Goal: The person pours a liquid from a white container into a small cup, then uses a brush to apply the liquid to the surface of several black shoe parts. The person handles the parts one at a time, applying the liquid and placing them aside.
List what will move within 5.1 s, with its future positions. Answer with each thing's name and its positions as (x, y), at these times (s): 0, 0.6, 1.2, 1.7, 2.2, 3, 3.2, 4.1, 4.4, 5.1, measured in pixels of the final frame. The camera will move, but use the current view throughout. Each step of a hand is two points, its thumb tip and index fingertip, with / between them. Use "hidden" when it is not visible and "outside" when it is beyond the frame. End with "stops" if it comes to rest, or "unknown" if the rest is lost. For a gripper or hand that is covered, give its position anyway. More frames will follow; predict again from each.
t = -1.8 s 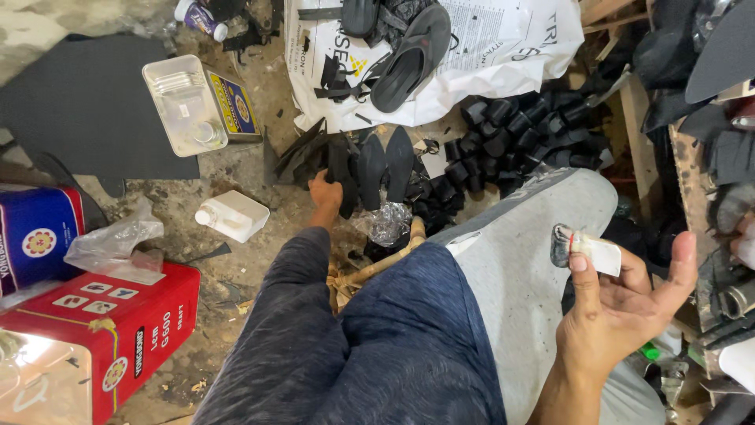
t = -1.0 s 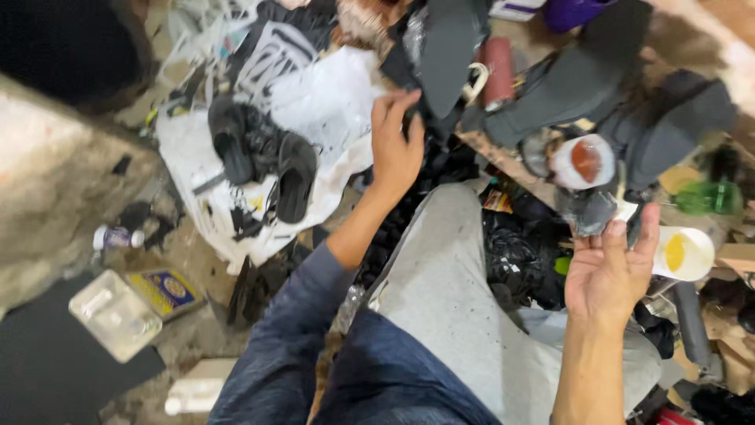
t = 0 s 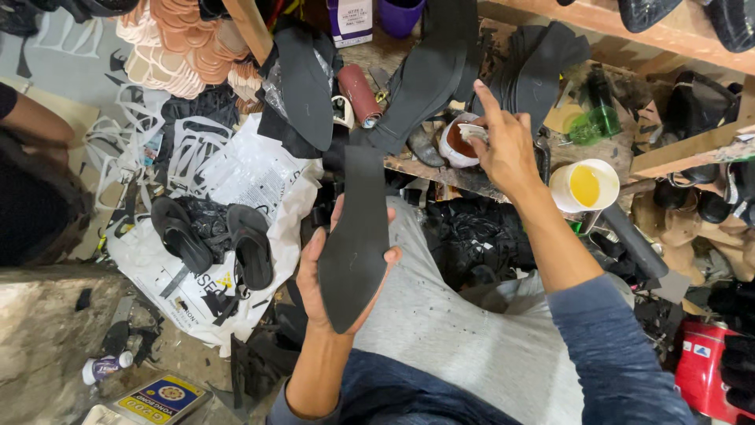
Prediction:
small glue brush with white handle: (472, 133) (489, 168) (443, 238) (422, 300) (425, 301) (419, 273) (421, 322) (488, 137) (472, 132) (460, 215)
black pointed shoe sole: (355, 240) (410, 230) (434, 243) (426, 234) (407, 228) (427, 237) (402, 227) (341, 250) (380, 272) (427, 269)
left hand: (314, 227)/(349, 188) (389, 209)/(401, 170) (415, 212)/(429, 174) (408, 207)/(424, 173) (385, 201)/(400, 162) (406, 212)/(427, 176) (371, 202)/(400, 164) (285, 254)/(346, 200) (346, 256)/(380, 210) (398, 249)/(426, 205)
right hand: (471, 143)/(479, 85) (475, 182)/(540, 122) (438, 246)/(509, 187) (428, 304)/(466, 263) (434, 323)/(462, 291) (421, 281)/(451, 256) (425, 318)/(428, 301) (492, 145)/(528, 91) (471, 140)/(484, 79) (455, 227)/(518, 173)

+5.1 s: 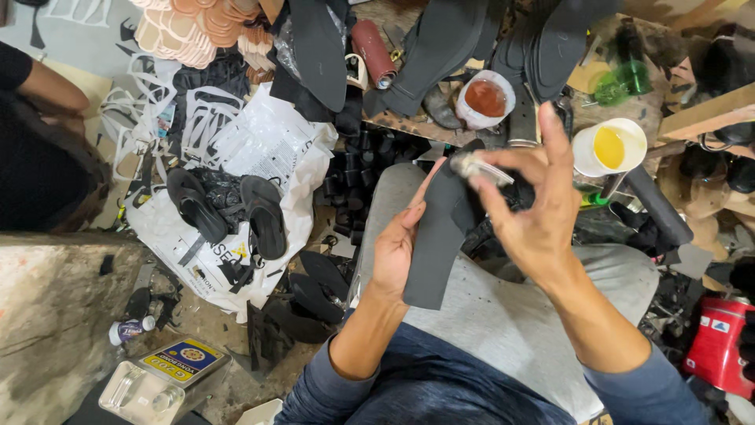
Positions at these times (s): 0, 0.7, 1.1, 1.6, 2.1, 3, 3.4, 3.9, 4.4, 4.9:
small glue brush with white handle: (479, 169) (463, 204) (441, 249) (427, 276) (426, 278) (461, 233) (430, 300) (440, 288) (427, 275) (428, 238)
black pointed shoe sole: (444, 224) (450, 224) (439, 213) (430, 204) (422, 199) (434, 193) (408, 187) (415, 185) (424, 205) (417, 221)
left hand: (414, 205)/(443, 162) (378, 184)/(453, 161) (363, 177)/(445, 153) (369, 177)/(436, 160) (369, 170)/(419, 148) (396, 196)/(418, 148) (375, 188)/(402, 130) (379, 191)/(402, 139) (397, 207)/(418, 160) (396, 225)/(417, 180)
right hand: (473, 184)/(542, 119) (459, 217)/(514, 164) (446, 264)/(453, 229) (433, 272)/(456, 232) (430, 299)/(445, 270) (458, 251)/(522, 224) (440, 304)/(454, 287) (441, 297)/(478, 272) (440, 277)/(459, 255) (443, 215)/(484, 158)

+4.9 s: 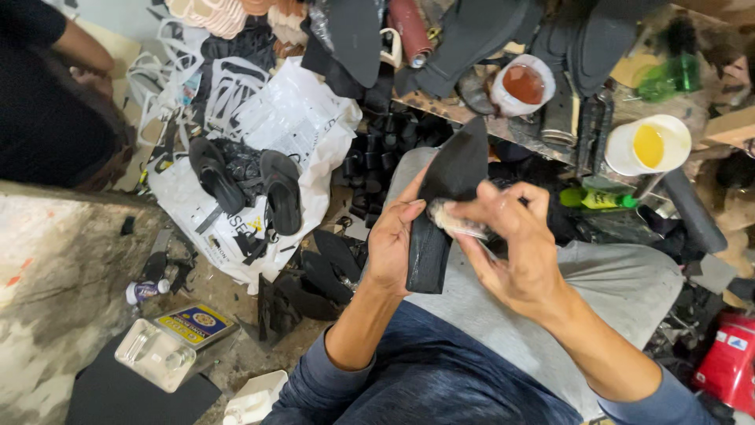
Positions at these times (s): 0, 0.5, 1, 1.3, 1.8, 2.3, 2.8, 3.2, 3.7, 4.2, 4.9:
small glue brush with white handle: (457, 220) (416, 300) (449, 182) (469, 176) (421, 184) (423, 191) (491, 181) (540, 190) (555, 83) (522, 81) (513, 158)
black pointed shoe sole: (448, 201) (417, 182) (404, 211) (298, 231) (288, 320) (291, 317) stops
black pointed shoe sole: (354, 35) (354, 35) (354, 35) (354, 35) (354, 35) (354, 35) (354, 35) outside (392, 79) (453, 199) (489, 175)
left hand: (422, 205)/(446, 162) (382, 186)/(403, 148) (367, 217)/(392, 174) (284, 247)/(280, 220) (275, 318)/(272, 312) (284, 324)/(276, 324) (320, 219)/(302, 199) (380, 31)/(333, 3) (382, 88)/(387, 48) (428, 168)/(462, 142) (470, 153)/(499, 117)
right hand: (473, 198)/(526, 139) (429, 296)/(446, 267) (467, 181)/(519, 129) (463, 186)/(478, 171) (418, 197)/(424, 182) (419, 202)/(426, 187) (487, 197)/(561, 140) (531, 201)/(613, 154) (544, 94)/(614, 27) (521, 89)/(552, 16) (517, 162)/(615, 91)

